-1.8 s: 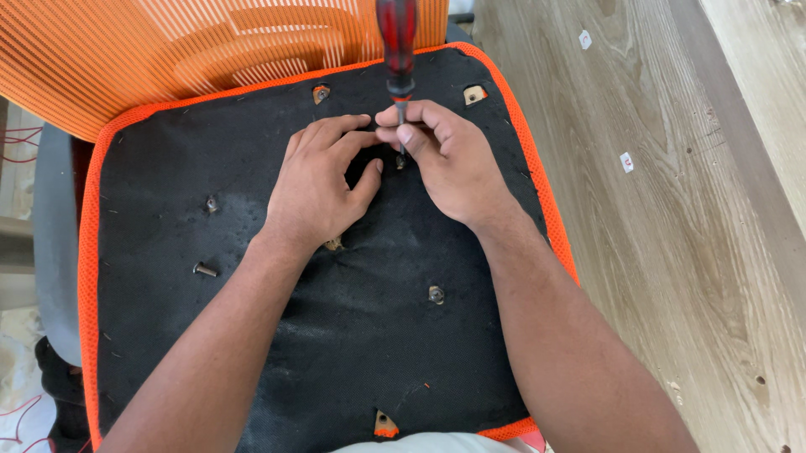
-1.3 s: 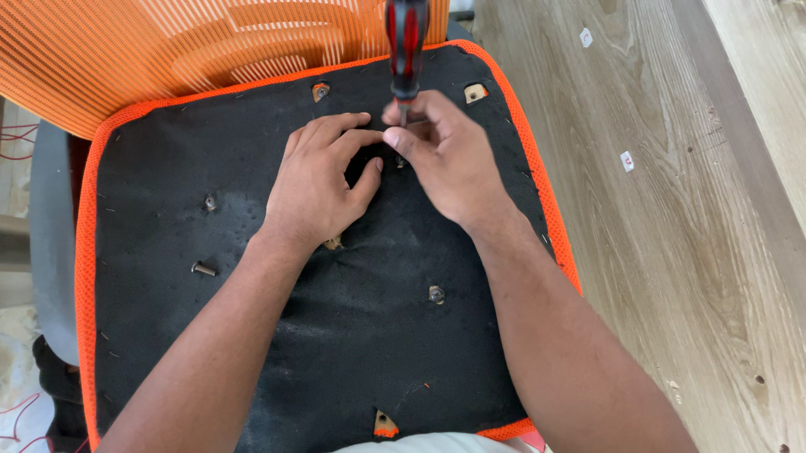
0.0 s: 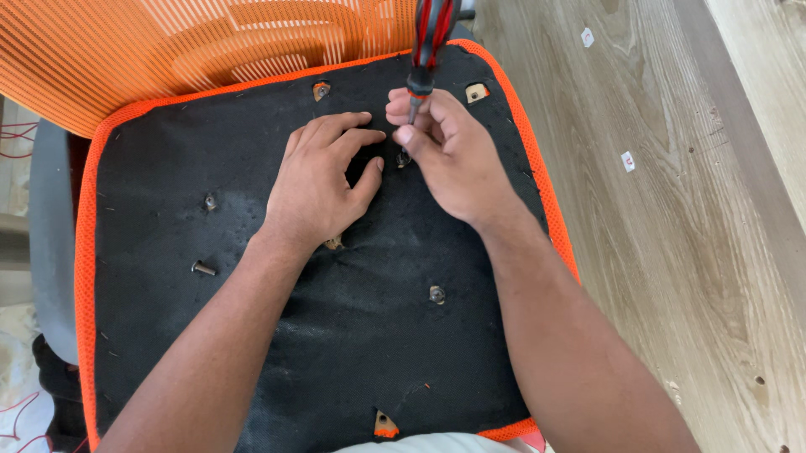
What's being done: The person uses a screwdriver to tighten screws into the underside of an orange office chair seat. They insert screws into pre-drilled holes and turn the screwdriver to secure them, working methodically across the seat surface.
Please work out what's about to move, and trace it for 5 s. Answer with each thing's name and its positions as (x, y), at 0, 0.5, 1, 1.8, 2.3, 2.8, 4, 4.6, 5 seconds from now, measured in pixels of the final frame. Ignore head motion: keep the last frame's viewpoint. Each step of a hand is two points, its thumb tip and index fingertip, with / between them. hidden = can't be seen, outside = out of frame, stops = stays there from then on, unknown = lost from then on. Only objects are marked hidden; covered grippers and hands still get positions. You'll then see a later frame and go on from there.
red and black screwdriver: (422, 70) (413, 70) (406, 72) (414, 75) (421, 79) (432, 88) (451, 180) (453, 225) (439, 233)
dark metal screw: (403, 157) (403, 159) (402, 160) (402, 161) (400, 161) (402, 171) hidden (344, 349) (344, 349)
left hand: (377, 165)/(377, 137) (378, 165)/(378, 136) (378, 164)/(378, 136) (377, 164)/(377, 136) (378, 165)/(376, 137) (390, 182)/(385, 142) (419, 270)/(415, 232) (431, 329)/(419, 288) (426, 301)/(420, 283)
right hand: (398, 127)/(394, 103) (401, 132)/(397, 115) (398, 131)/(399, 108) (393, 135)/(396, 115) (398, 136)/(392, 110) (395, 136)/(405, 119) (422, 233)/(429, 221) (428, 270)/(430, 259) (410, 279)/(409, 263)

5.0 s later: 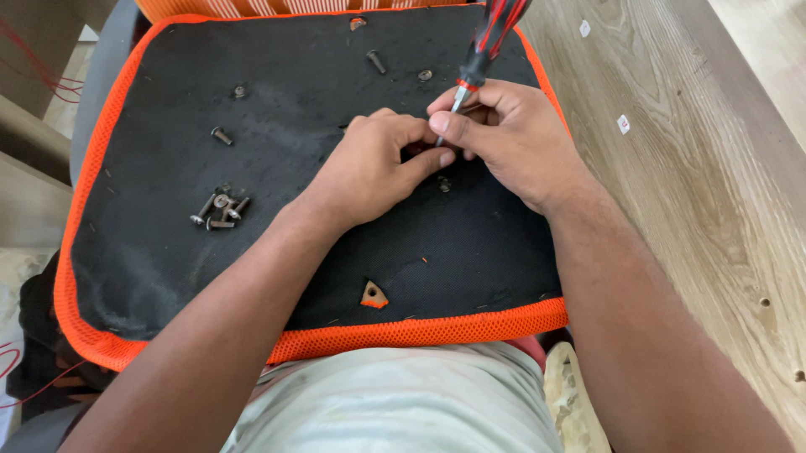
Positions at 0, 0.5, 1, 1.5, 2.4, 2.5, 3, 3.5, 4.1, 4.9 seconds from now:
red and black screwdriver: (476, 67) (470, 67) (477, 58) (490, 53) (460, 74) (458, 73) (468, 66) (474, 57) (474, 59) (483, 52)
dark metal screw: (445, 185) hidden hidden hidden (449, 170) stops
left hand: (448, 161)/(443, 150) (470, 177)/(449, 164) (464, 178)/(458, 162) (465, 175)/(463, 157) (399, 154)/(403, 129) (389, 143)/(390, 124) (385, 138)/(385, 128) (386, 138)/(384, 131) stops
right hand: (439, 121)/(437, 116) (455, 89)/(444, 78) (483, 73)/(450, 72) (473, 77)/(454, 74) (450, 127)/(435, 127) (450, 129)/(431, 130) (445, 132)/(453, 127) (451, 122)/(451, 118) (445, 130)/(446, 117) (447, 124)/(449, 116)

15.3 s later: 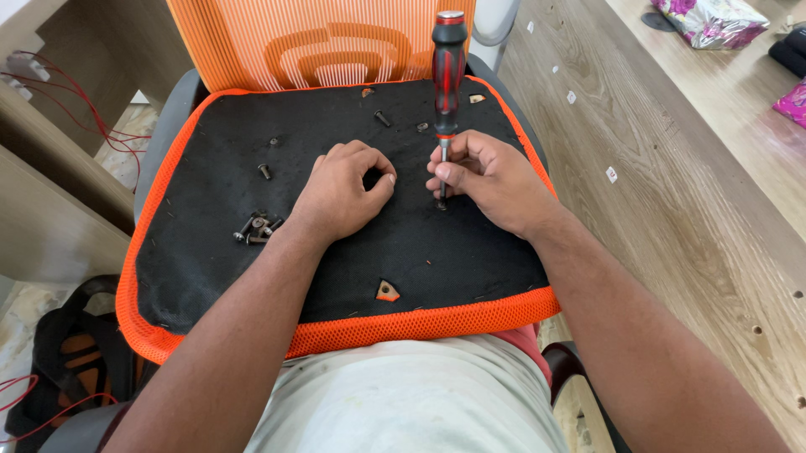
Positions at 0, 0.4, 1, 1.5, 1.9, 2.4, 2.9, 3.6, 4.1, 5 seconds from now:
red and black screwdriver: (446, 117) (452, 114) (468, 116) (448, 117) (466, 116) (453, 122) (451, 116) (460, 117) (447, 113) (455, 114)

